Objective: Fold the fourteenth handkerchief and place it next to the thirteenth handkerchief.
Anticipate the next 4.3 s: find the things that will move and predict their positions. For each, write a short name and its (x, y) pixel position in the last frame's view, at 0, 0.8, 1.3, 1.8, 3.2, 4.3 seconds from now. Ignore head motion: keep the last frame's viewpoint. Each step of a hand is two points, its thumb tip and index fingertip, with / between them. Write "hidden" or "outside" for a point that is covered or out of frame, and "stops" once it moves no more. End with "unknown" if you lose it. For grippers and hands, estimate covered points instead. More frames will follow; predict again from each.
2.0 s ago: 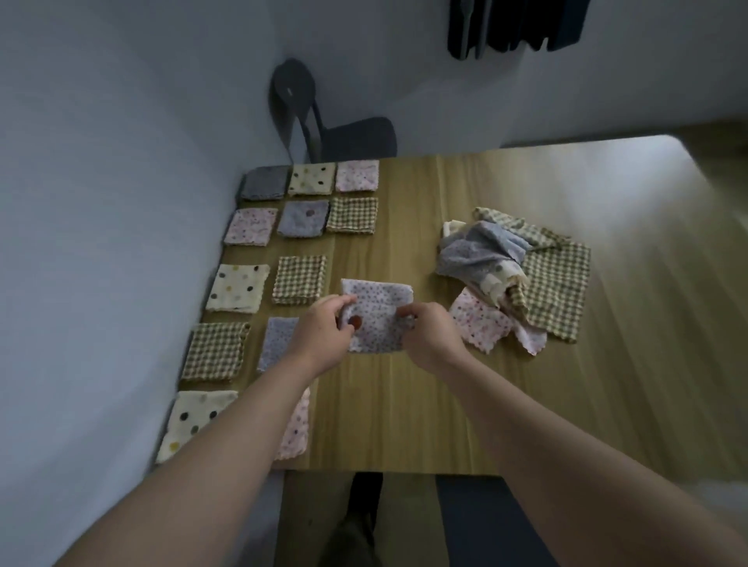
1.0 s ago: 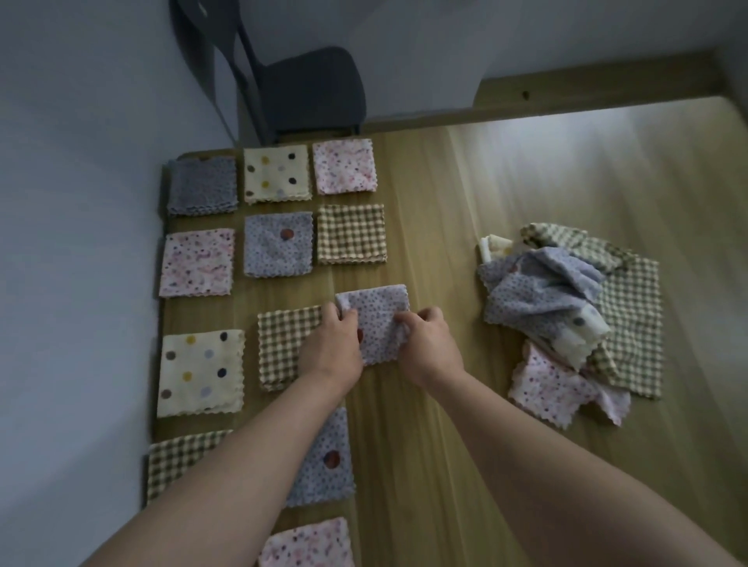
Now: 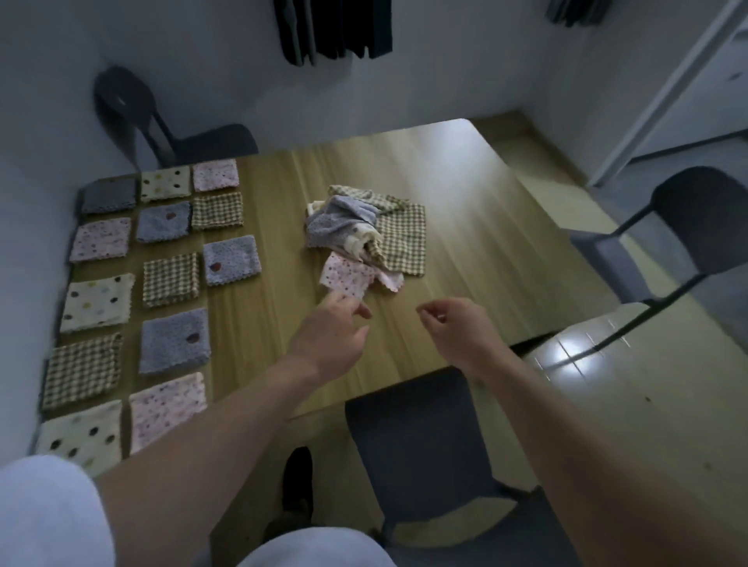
brown gingham handkerchief: (401, 240) (401, 240) (401, 240) (401, 240) (399, 236) (477, 170)
left hand: (372, 325)/(374, 316) (688, 357)/(683, 349) (704, 232)/(698, 229) (643, 222)/(636, 222) (441, 232)/(418, 234) (500, 152)/(488, 153)
right hand: (427, 309)/(418, 308) outside outside/(719, 198) (648, 172)/(612, 175) (435, 197)/(424, 209) (484, 114)/(475, 124)

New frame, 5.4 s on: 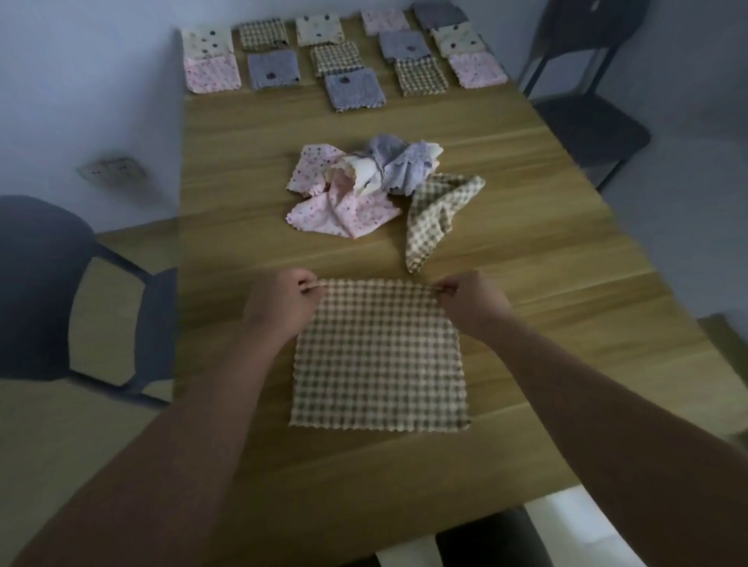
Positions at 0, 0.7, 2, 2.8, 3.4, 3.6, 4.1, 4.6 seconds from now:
brown gingham handkerchief: (379, 354) (382, 391) (382, 409) (378, 382) (383, 382) (395, 394) (386, 414) (396, 419)
left hand: (323, 283)/(319, 283) (313, 380)/(323, 374) (307, 409)/(308, 420) (368, 374)/(368, 337) (348, 383)/(330, 341) (351, 404)/(325, 360) (423, 435)/(387, 367) (470, 461)/(420, 369)
right hand: (442, 291)/(432, 292) (459, 391)/(442, 378) (444, 419)/(448, 417) (394, 386)/(387, 342) (422, 388)/(434, 348) (454, 385)/(473, 354) (460, 406)/(462, 388) (485, 406)/(465, 385)

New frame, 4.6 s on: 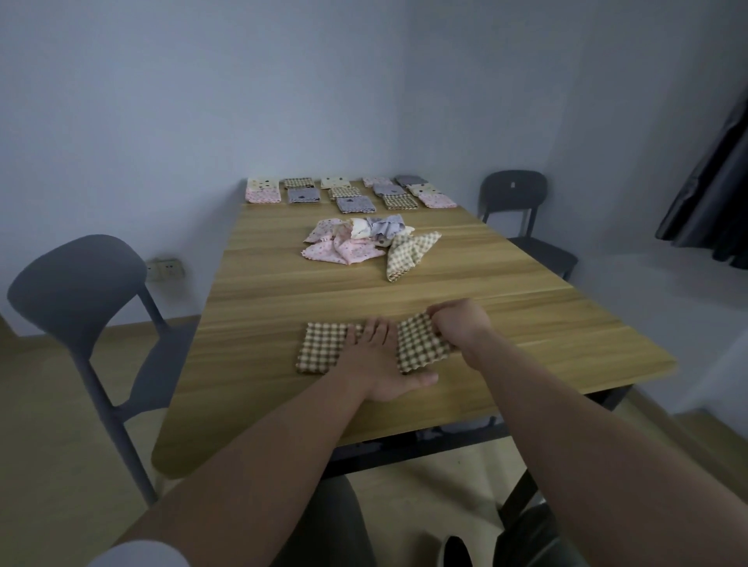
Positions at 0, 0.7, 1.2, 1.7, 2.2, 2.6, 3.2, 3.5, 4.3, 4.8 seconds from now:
brown gingham handkerchief: (374, 346) (373, 353) (344, 355) (348, 350) (343, 352) (360, 351) (360, 342) stops
left hand: (435, 374)/(395, 320) (320, 340)/(332, 311) (310, 338)/(316, 318) (312, 338)/(322, 321) (323, 323)/(324, 311) (348, 344)/(350, 322) (344, 336)/(341, 316) (348, 343)/(349, 320) stops
right hand: (441, 319)/(427, 313) (405, 314)/(399, 298) (341, 330)/(341, 325) (331, 344)/(324, 340) (355, 314)/(348, 298) (375, 333)/(366, 321) (378, 379)/(376, 363) (366, 378)/(369, 361) (365, 366)/(377, 356) (368, 364)/(379, 346)

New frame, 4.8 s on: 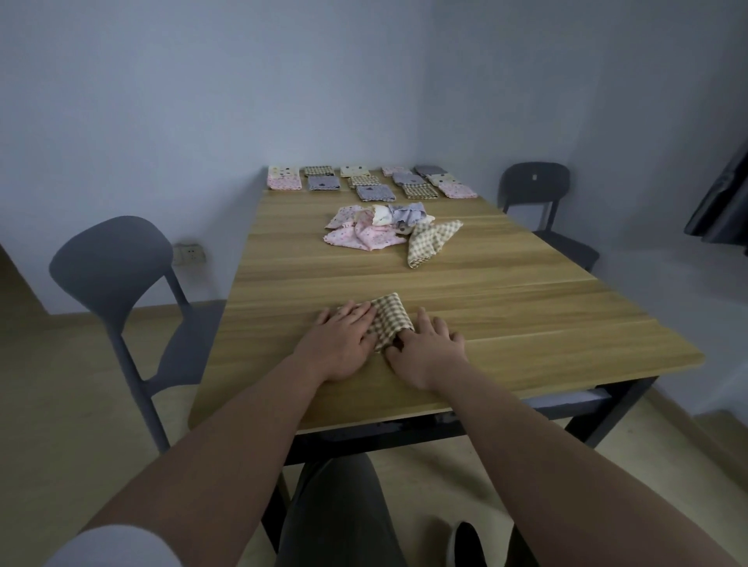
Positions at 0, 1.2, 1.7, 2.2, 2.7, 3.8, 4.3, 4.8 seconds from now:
brown gingham handkerchief: (387, 320) (390, 321) (383, 324) (384, 324) (382, 331) (285, 121) (280, 151) (194, 144)
left hand: (374, 329)/(374, 302) (377, 328)/(370, 302) (378, 332)/(373, 304) (376, 326)/(371, 303) (361, 312)/(369, 306) (265, 62)/(264, 87) (261, 115)/(254, 110) (164, 80)/(184, 114)
right hand: (391, 344)/(401, 329) (397, 342)/(415, 335) (386, 306)/(389, 286) (396, 309)/(402, 300) (384, 294)/(399, 304) (316, 86)/(327, 90) (306, 142)/(304, 151) (214, 132)/(216, 143)

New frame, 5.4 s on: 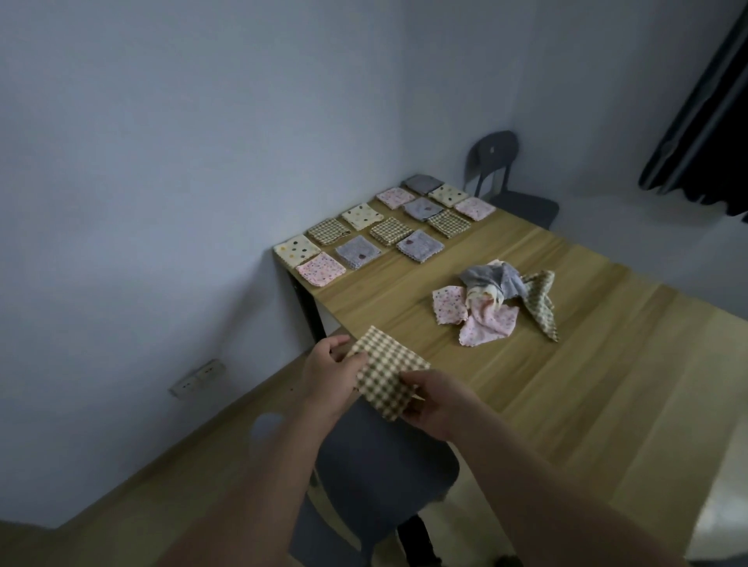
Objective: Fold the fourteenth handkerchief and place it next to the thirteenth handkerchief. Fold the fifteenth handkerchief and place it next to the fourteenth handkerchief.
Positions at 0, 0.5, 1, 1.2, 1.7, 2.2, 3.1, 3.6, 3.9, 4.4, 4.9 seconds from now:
brown gingham handkerchief: (386, 371) (393, 293) (387, 264) stops
pink speckled handkerchief: (487, 324) (487, 324) (487, 324) (487, 324) (487, 324) (487, 324) (487, 324) (487, 324) (487, 324) (541, 363) (594, 427)
left hand: (367, 347)/(352, 334) (380, 289)/(383, 280) (385, 277)/(380, 267) (383, 284)/(381, 275) (403, 306)/(400, 298) (415, 355)/(422, 350) (548, 424)/(558, 421) (518, 366)/(509, 351) (505, 365)/(496, 345) (564, 431)/(537, 412) (603, 496)/(573, 474)
right hand: (395, 376)/(397, 374) (400, 283)/(409, 281) (407, 256)/(394, 253) (407, 265)/(396, 261) (421, 280)/(413, 275) (449, 340)/(439, 330) (642, 461)/(625, 445) (563, 350)/(543, 337) (524, 347)/(503, 333) (596, 415)/(571, 403) (663, 454)/(633, 448)

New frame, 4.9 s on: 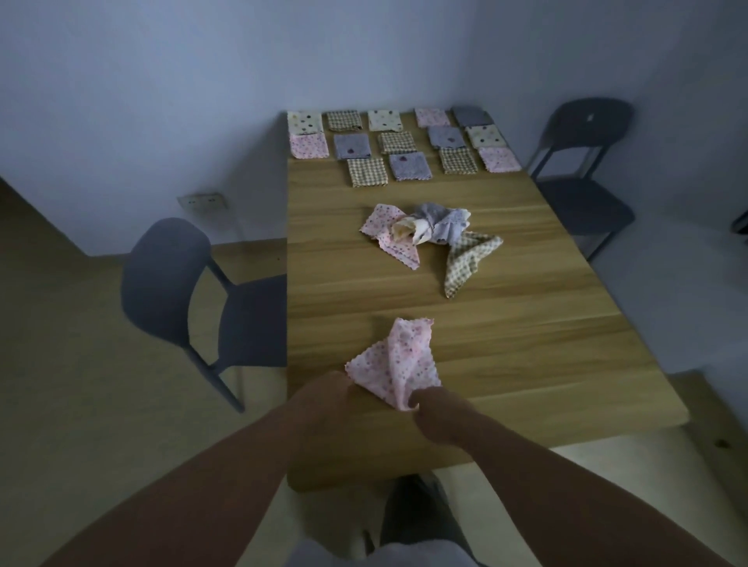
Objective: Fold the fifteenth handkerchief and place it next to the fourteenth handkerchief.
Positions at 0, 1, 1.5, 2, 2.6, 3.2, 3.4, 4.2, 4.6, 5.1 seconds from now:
pink speckled handkerchief: (397, 364) (405, 370) (424, 380) (478, 400) (491, 423) (470, 430) (441, 408) (435, 385) (439, 396) (437, 397)
left hand: (344, 401)/(345, 380) (385, 340)/(382, 339) (424, 355)/(423, 356) (504, 408)/(507, 398) (505, 429)/(460, 446) (436, 411)/(450, 410) (412, 378)/(406, 371) (401, 380)/(400, 379) (395, 420)/(400, 422) (395, 429)/(399, 435)
right hand: (421, 408)/(410, 395) (421, 331)/(418, 329) (483, 374)/(478, 352) (526, 399)/(524, 392) (605, 427)/(608, 441) (569, 417)/(574, 425) (519, 373)/(515, 377) (498, 380)/(489, 380) (496, 415)/(494, 415) (489, 421)/(491, 427)

